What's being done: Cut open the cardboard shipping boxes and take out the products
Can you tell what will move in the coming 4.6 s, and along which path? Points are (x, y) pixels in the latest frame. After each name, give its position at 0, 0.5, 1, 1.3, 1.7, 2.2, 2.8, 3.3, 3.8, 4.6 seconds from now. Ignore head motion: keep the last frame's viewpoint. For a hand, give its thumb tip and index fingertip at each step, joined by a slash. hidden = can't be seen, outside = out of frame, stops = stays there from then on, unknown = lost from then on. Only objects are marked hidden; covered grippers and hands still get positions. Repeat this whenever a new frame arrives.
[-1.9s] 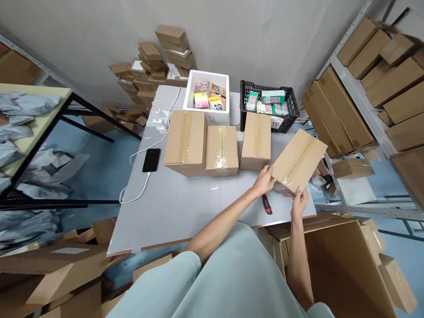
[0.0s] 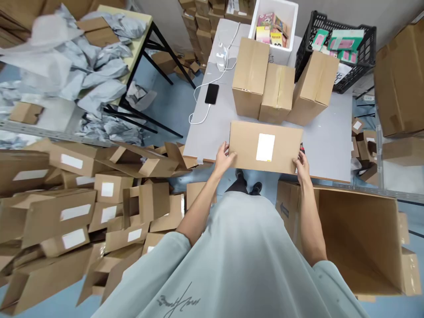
long cardboard box with white label: (266, 147) (262, 146) (260, 145) (257, 141) (253, 147) (253, 146) (256, 147) (254, 148) (254, 147) (258, 149)
left hand: (234, 153)/(226, 140) (232, 148)/(227, 138) (221, 152)/(228, 153) (213, 138)/(222, 136) unknown
right hand: (293, 160)/(295, 150) (290, 157)/(291, 151) (294, 165)/(286, 164) (298, 154)/(293, 148) (293, 157)/(288, 151) (278, 170)/(277, 167) (287, 157)/(288, 150) (282, 169)/(283, 164) (289, 157)/(292, 147) (276, 159)/(288, 149)

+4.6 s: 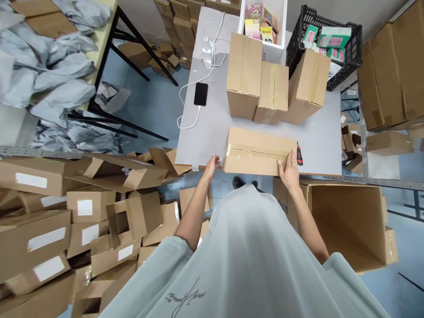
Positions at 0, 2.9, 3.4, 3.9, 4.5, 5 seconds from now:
long cardboard box with white label: (260, 152) (255, 146) (251, 150) stops
large taped cardboard box: (244, 73) (244, 73) (244, 73) (248, 69) (275, 77) (294, 77)
short taped cardboard box: (272, 91) (272, 91) (272, 91) (277, 88) (305, 91) (323, 89)
narrow taped cardboard box: (308, 84) (308, 84) (308, 84) (316, 81) (338, 84) (357, 85)

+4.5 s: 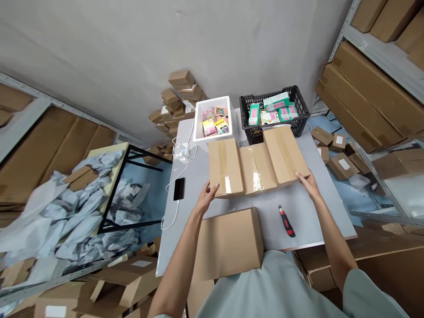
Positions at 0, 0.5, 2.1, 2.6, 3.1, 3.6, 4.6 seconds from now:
long cardboard box with white label: (229, 244) (229, 244) (211, 239) (208, 245) (195, 252) (192, 254) (203, 249)
large taped cardboard box: (225, 167) (246, 155) stops
short taped cardboard box: (258, 168) (277, 158) stops
narrow taped cardboard box: (286, 155) (307, 146) (303, 142) stops
red and black utility knife: (286, 222) (286, 222) (260, 240) (257, 232) (175, 263) (171, 262) (238, 241)
left hand: (220, 183)/(215, 180) (241, 162)/(233, 162) (179, 249)/(189, 226) (188, 252)/(186, 233) (180, 265)/(190, 237) (180, 265)/(190, 237) (182, 262)/(189, 237)
right hand: (295, 172)/(299, 167) (318, 160)/(323, 158) (262, 235)/(267, 232) (260, 226)/(263, 222) (176, 265)/(191, 254) (172, 263)/(188, 256) (240, 244)/(246, 236)

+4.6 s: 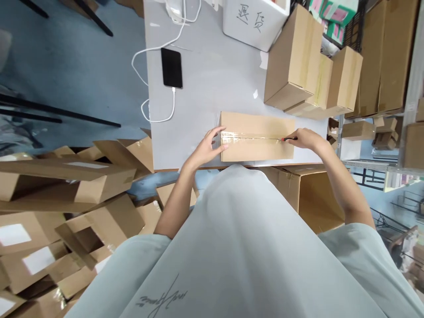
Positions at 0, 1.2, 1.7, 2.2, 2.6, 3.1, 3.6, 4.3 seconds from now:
long cardboard box with white label: (257, 138) (244, 138) (259, 129) (287, 136) (292, 133) (294, 131) stops
red and black utility knife: (288, 139) (302, 138) (299, 139) (323, 134) (310, 143) (286, 146) (281, 144) (282, 147)
left hand: (228, 146)/(225, 128) (229, 128)/(212, 119) (209, 125)/(205, 127) (253, 127)/(250, 127) (272, 123)/(271, 112) (271, 125)/(269, 114) (271, 126)/(270, 115) (275, 123)/(269, 115)
right hand: (287, 142)/(284, 140) (302, 136)/(292, 139) (294, 137)/(293, 144) (317, 135)/(318, 129) (304, 145)/(308, 131) (288, 150)/(283, 138) (283, 151)/(281, 139) (285, 153)/(283, 140)

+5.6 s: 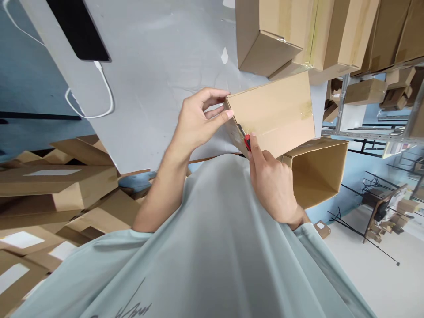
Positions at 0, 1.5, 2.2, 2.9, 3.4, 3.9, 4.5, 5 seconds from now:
long cardboard box with white label: (270, 115) (270, 116) (261, 113) (267, 109) (263, 112) (264, 111) (228, 114) (227, 115)
red and black utility knife: (247, 141) (283, 165) (301, 128) (301, 125) (298, 125) (302, 130) (288, 121) (289, 112)
left hand: (238, 114)/(230, 100) (241, 107)/(229, 95) (239, 87)/(213, 70) (294, 111)/(292, 97) (294, 111)/(292, 98) (297, 112)/(294, 97) (208, 116)/(167, 87) (160, 128)/(147, 115)
right hand: (256, 161)/(251, 134) (285, 170)/(285, 150) (297, 131)/(292, 133) (304, 131)/(295, 120) (300, 133)/(297, 117) (303, 135)/(295, 116) (282, 119)/(281, 125) (283, 111)/(282, 116)

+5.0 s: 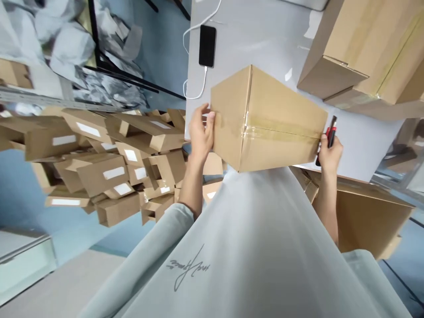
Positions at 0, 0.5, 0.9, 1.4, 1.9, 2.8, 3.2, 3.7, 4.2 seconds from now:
long cardboard box with white label: (265, 120) (291, 130) (271, 122) (267, 122) (268, 122) (289, 131) (281, 132) (287, 124) (307, 137)
red and black utility knife: (329, 137) (344, 136) (275, 136) (260, 130) (255, 130) (355, 149) (350, 153) (343, 152) (365, 155)
right hand: (323, 134)/(320, 139) (336, 137)/(340, 136) (271, 137)/(276, 139) (256, 132)/(266, 131) (251, 131)/(262, 133) (349, 149)/(355, 151) (337, 153)/(339, 156) (332, 143)/(329, 153) (348, 147)/(347, 148)

